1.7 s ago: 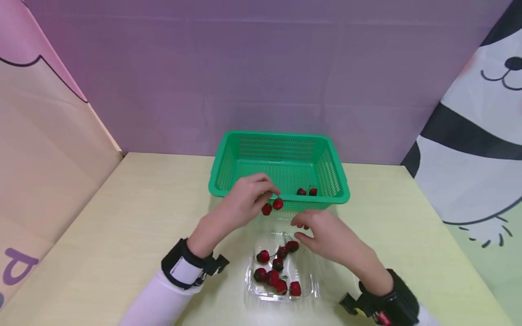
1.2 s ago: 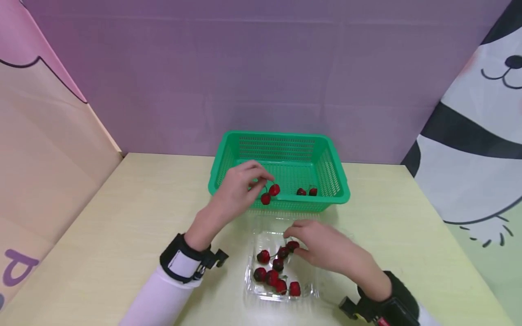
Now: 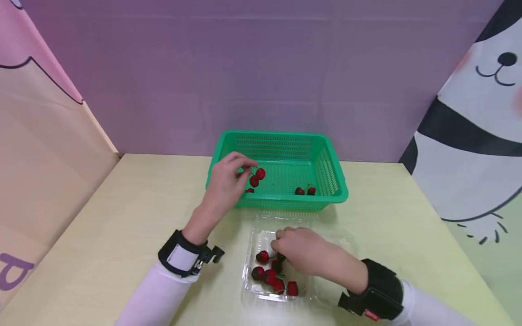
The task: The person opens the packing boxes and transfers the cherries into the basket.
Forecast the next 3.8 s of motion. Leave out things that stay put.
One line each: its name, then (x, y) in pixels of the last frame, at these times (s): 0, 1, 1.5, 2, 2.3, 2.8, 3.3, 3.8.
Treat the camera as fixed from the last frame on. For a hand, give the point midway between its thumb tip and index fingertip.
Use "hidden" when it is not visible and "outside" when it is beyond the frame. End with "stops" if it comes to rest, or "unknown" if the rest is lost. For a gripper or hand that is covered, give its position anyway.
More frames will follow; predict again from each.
small bright red cherry pair: (257, 177) (245, 181) (242, 184) (241, 188) hidden hidden hidden hidden
dark red cherry pair: (281, 255) (278, 258) (277, 257) (276, 254) (277, 253) (278, 249) (279, 245) (281, 236)
left hand: (256, 168) (245, 170) (243, 173) (243, 176) (242, 175) (244, 175) (245, 179) (245, 183)
right hand: (286, 255) (286, 257) (283, 258) (283, 254) (282, 253) (284, 249) (285, 245) (282, 237)

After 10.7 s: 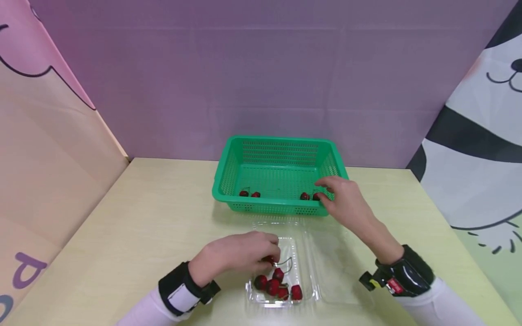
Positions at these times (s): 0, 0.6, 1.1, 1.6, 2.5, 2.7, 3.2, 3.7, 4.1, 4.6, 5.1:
long-stemmed red cherry pair: (273, 266) (276, 262) (279, 257) (280, 249) (277, 226) (275, 220) (271, 207) (265, 197) (262, 191) (257, 186) (251, 182)
left hand: (272, 268) (275, 262) (278, 255) (280, 247) (274, 226) (272, 220) (268, 208) (262, 199) (259, 192) (254, 187) (250, 183)
right hand: (317, 190) (315, 191) (312, 196) (311, 198) (312, 215) (310, 221) (300, 233) (294, 245) (287, 253) (276, 264) (271, 270)

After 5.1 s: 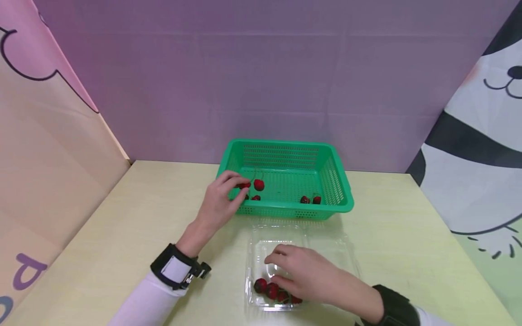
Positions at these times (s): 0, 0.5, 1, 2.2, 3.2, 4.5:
large red and black cherry pair: (267, 288) (267, 288) (266, 288) (267, 287) (269, 283) (277, 263)
right hand: (271, 273) (269, 280) (273, 290) (274, 293) (274, 287) (283, 265)

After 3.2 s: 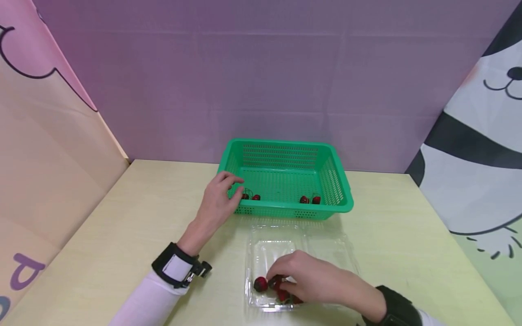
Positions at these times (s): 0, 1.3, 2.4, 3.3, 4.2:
large red and black cherry pair: (268, 283) (277, 263) (289, 240) (295, 220) (300, 203)
left hand: (244, 185) (248, 189) (251, 194) (257, 201) (266, 209)
right hand: (273, 287) (282, 265) (298, 240) (305, 221) (312, 202)

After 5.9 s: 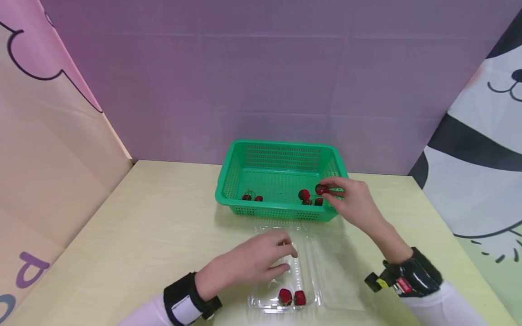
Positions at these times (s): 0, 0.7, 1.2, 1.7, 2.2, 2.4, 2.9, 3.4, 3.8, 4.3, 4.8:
large red and black cherry pair: (312, 192) (314, 194) (314, 195) (310, 203) stops
large red cherry pair: (292, 297) (292, 297) (293, 298) (293, 297) (291, 297) (290, 296) (288, 295) (287, 294) (289, 292) (291, 286) (294, 272)
left hand: (294, 262) (292, 294) (290, 300) (291, 299) (285, 302) (283, 301) (283, 297) (283, 294) (286, 288) (290, 278) (293, 264)
right hand: (322, 190) (321, 190) (321, 191) (322, 191) (322, 191) (322, 191) (322, 191) (322, 192) (321, 193) (324, 195) (331, 197)

